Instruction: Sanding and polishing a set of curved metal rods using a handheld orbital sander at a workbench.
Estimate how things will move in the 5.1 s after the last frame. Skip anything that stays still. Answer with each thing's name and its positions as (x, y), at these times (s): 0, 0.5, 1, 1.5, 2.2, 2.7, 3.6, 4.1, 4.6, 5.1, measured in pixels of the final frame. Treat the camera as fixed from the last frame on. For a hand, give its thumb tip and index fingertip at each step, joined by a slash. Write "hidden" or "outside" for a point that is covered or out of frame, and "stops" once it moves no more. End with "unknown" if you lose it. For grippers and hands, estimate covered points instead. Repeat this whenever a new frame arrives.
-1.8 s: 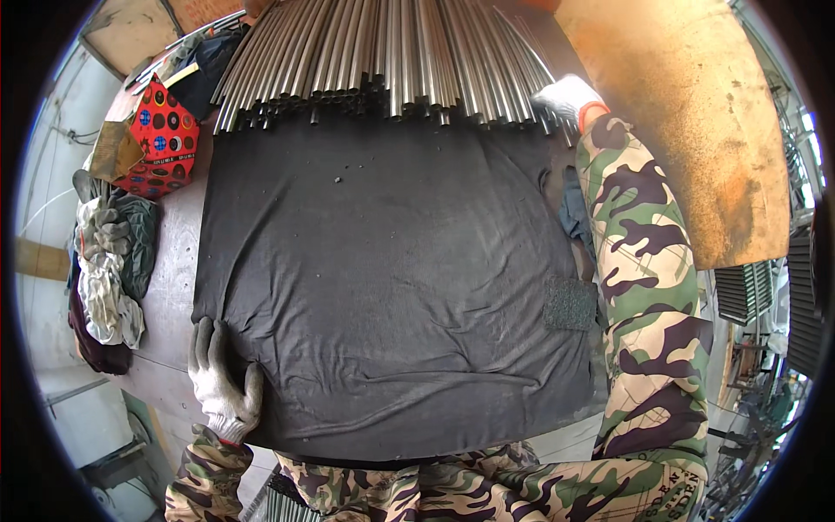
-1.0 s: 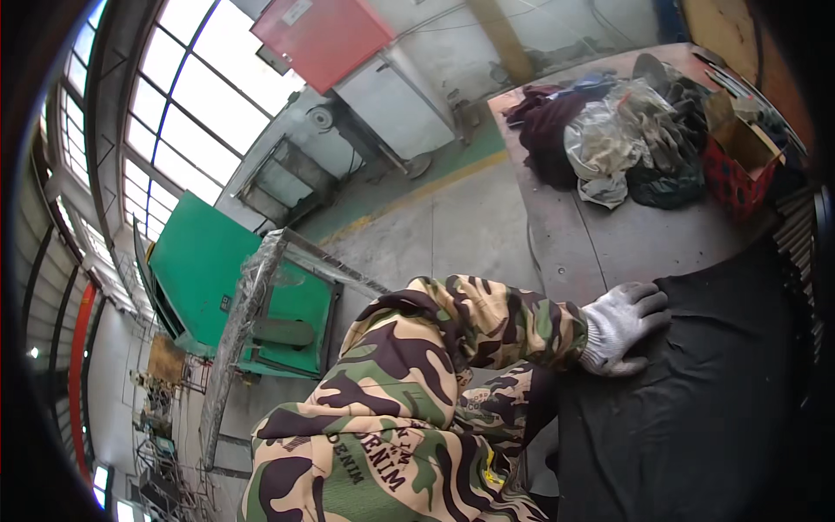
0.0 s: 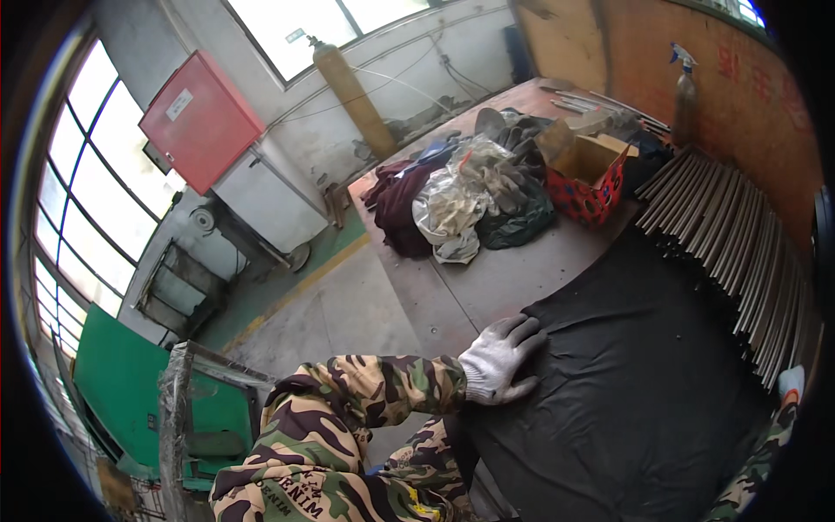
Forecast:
bunch of metal rods: hidden hidden (779, 362) (762, 351) (696, 308) (648, 381) (652, 398) (658, 399) stops
left hand: (530, 380)/(542, 330) (532, 379)/(541, 330) (545, 366)/(558, 323) (680, 419)/(692, 314) (688, 425)/(695, 407) (603, 300)/(601, 303) (611, 394)/(628, 323) (601, 395)/(632, 329) (593, 401)/(627, 331) (594, 399)/(628, 329)
right hand: (791, 374)/(792, 375) (772, 397)/(772, 402) (774, 383)/(769, 393) (694, 392)/(710, 369) (624, 429)/(654, 404) (690, 435)/(696, 416) (674, 440)/(719, 399) (718, 425)/(737, 398) (788, 318)/(788, 322) (774, 339)/(772, 339)

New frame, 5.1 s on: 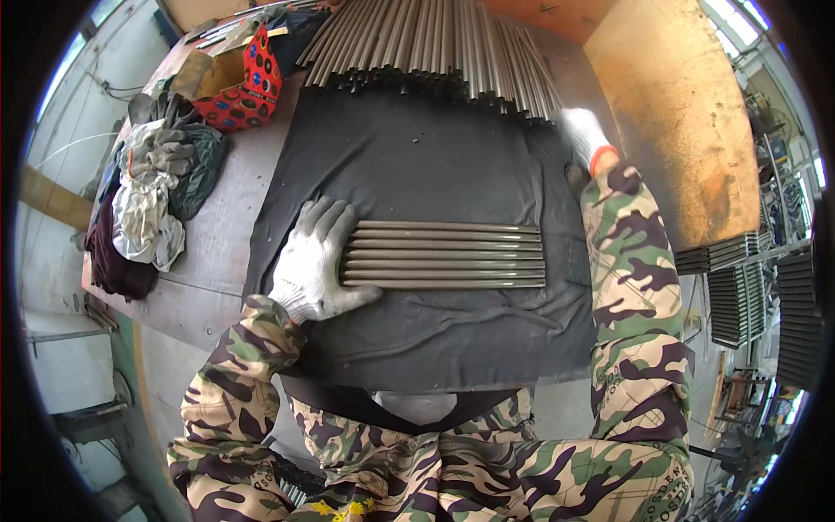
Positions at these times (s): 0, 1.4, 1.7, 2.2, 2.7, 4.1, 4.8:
bunch of metal rods: (437, 254) (438, 243) (439, 241) (446, 241) (445, 242) (443, 232) (442, 230)
blue orbital sander: (635, 274) (635, 274) (636, 263) (649, 253) (603, 268) (518, 237) (525, 246)
left hand: (368, 291)/(349, 209) (368, 279)/(346, 199) (360, 276)/(343, 195) (388, 270)/(362, 189) (403, 266)/(374, 190) (403, 220)/(369, 171) (407, 210)/(363, 161)
right hand: (558, 123)/(557, 124) (532, 212)/(530, 183) (629, 215)/(647, 190) (654, 237)/(669, 218) (607, 255)/(619, 215) (516, 214)/(529, 180) (530, 230)/(539, 196)

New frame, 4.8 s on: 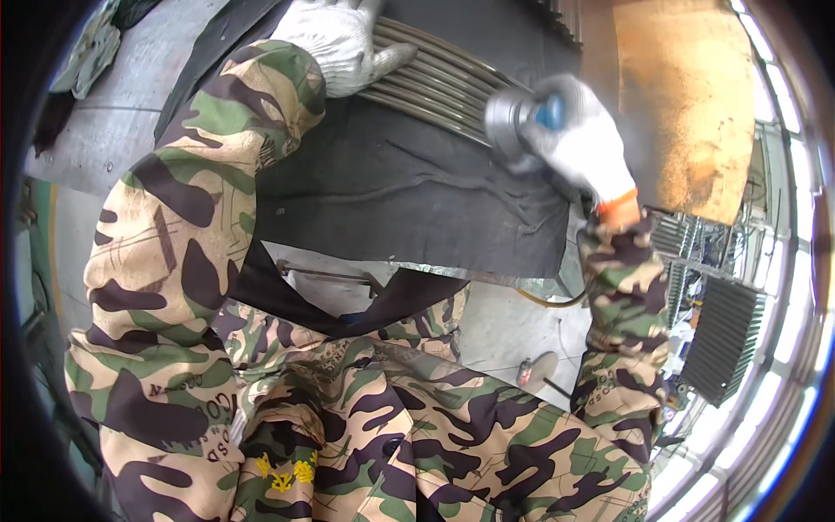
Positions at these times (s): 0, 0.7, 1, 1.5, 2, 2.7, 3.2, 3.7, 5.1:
bunch of metal rods: (431, 81) (423, 82) (423, 98) (418, 93) (414, 89) (411, 88) (416, 92) (412, 88) (427, 87)
blue orbital sander: (527, 123) (530, 120) (531, 110) (504, 104) (477, 96) (466, 91) (467, 73) (484, 76) (508, 114)
left hand: (401, 44)/outside (393, 50)/outside (378, 77)/(355, 9) unknown
right hand: (528, 113)/(544, 88) (534, 120)/(548, 92) (535, 101)/(551, 78) (511, 89)/(526, 63) (483, 83)/(499, 52) (474, 75)/(490, 48) (469, 59)/(490, 32) (483, 66)/(496, 48) (508, 92)/(520, 73)

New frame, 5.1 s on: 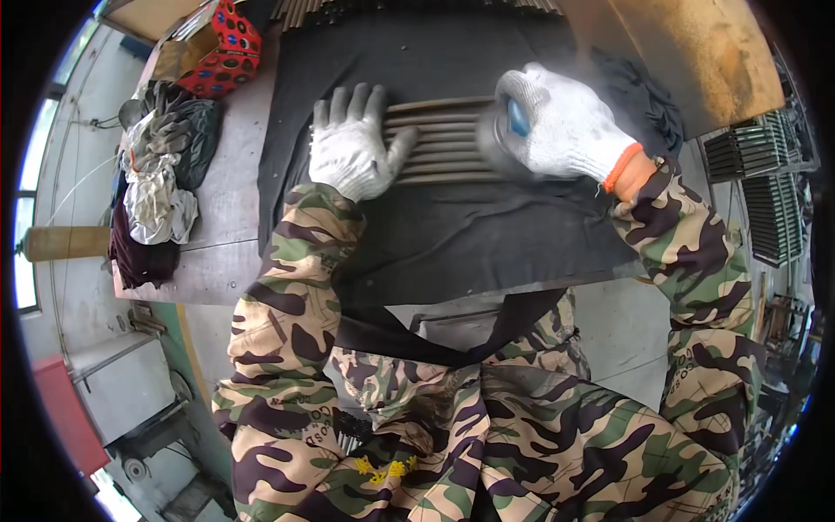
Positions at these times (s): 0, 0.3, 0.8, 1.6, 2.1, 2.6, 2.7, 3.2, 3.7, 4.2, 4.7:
bunch of metal rods: (446, 140) (449, 140) (442, 153) (439, 161) (434, 151) (434, 149) (433, 159) (442, 144) (447, 148) (449, 156) (455, 134)
blue orbital sander: (511, 130) (525, 136) (519, 124) (485, 114) (470, 119) (464, 119) (464, 113) (517, 129) (538, 147) (539, 145) (543, 150)
left hand: (412, 134)/(379, 88) (404, 135)/(372, 92) (403, 148)/(376, 106) (408, 140)/(380, 102) (405, 119)/(380, 90) (404, 118)/(379, 88) (403, 134)/(378, 102) (399, 107)/(370, 80) (391, 115)/(369, 89) (430, 164)/(409, 117) (424, 95)/(397, 70)
right hand: (506, 108)/(507, 84) (531, 124)/(527, 98) (517, 115)/(519, 91) (479, 106)/(481, 77) (462, 105)/(467, 77) (458, 104)/(459, 77) (462, 100)/(464, 76) (513, 112)/(518, 88) (545, 137)/(537, 112) (542, 132)/(538, 105) (549, 144)/(549, 115)

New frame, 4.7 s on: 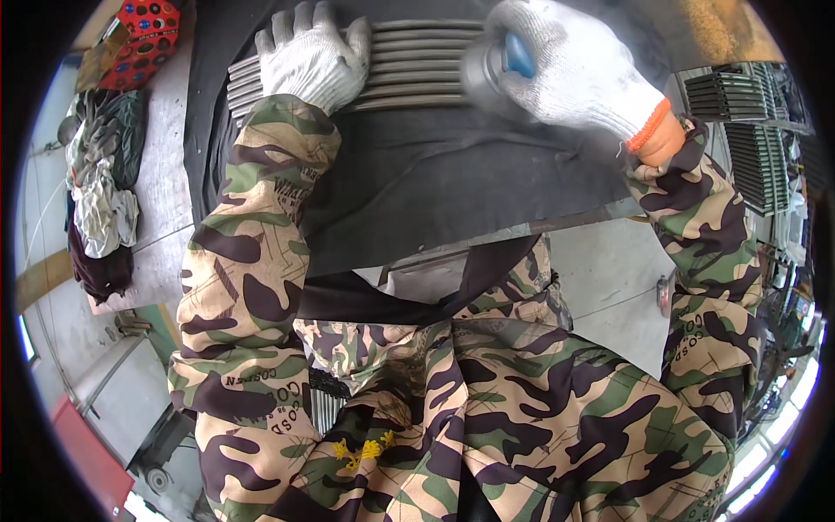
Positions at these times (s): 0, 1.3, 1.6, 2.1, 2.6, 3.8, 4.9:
bunch of metal rods: (398, 65) (368, 75) (374, 73) (372, 85) (371, 95) (377, 116) (358, 93)
blue orbital sander: (502, 70) (429, 69) (421, 71) (425, 78) (423, 60) (378, 58) (382, 69)
left hand: (357, 27)/(324, 6) (324, 60)/(288, 33) (328, 56)/(289, 36) (334, 70)/(290, 45) (322, 88)/(282, 59) (311, 99)/(281, 62) (310, 60)/(288, 38)
right hand: (509, 62)/(508, 29) (434, 47)/(423, 23) (413, 55)/(411, 24) (412, 59)/(404, 26) (414, 51)/(411, 18) (363, 57)/(371, 16) (370, 52)/(371, 20)

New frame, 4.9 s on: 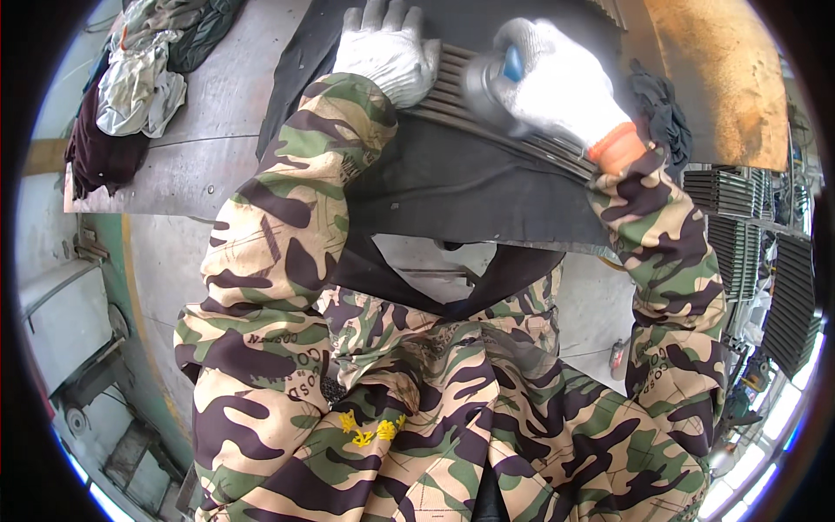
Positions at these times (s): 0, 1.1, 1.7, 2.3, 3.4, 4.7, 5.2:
bunch of metal rods: (457, 91) (456, 115) (461, 95) (471, 91) (473, 112) (455, 119) (444, 109)
blue orbital sander: (498, 82) (502, 86) (505, 93) (502, 100) (516, 98) (556, 159) (535, 143)
left hand: (429, 44)/(417, 15) (417, 82)/(404, 39) (435, 49)/(413, 9) (438, 40)/(417, 8) (426, 72)/(410, 34) (380, 67)/(365, 40) (384, 58)/(367, 36)
right hand: (499, 65)/(505, 40) (506, 60)/(521, 47) (507, 77)/(515, 54) (501, 86)/(501, 56) (519, 87)/(526, 59) (574, 152)/(563, 121) (546, 144)/(542, 116)

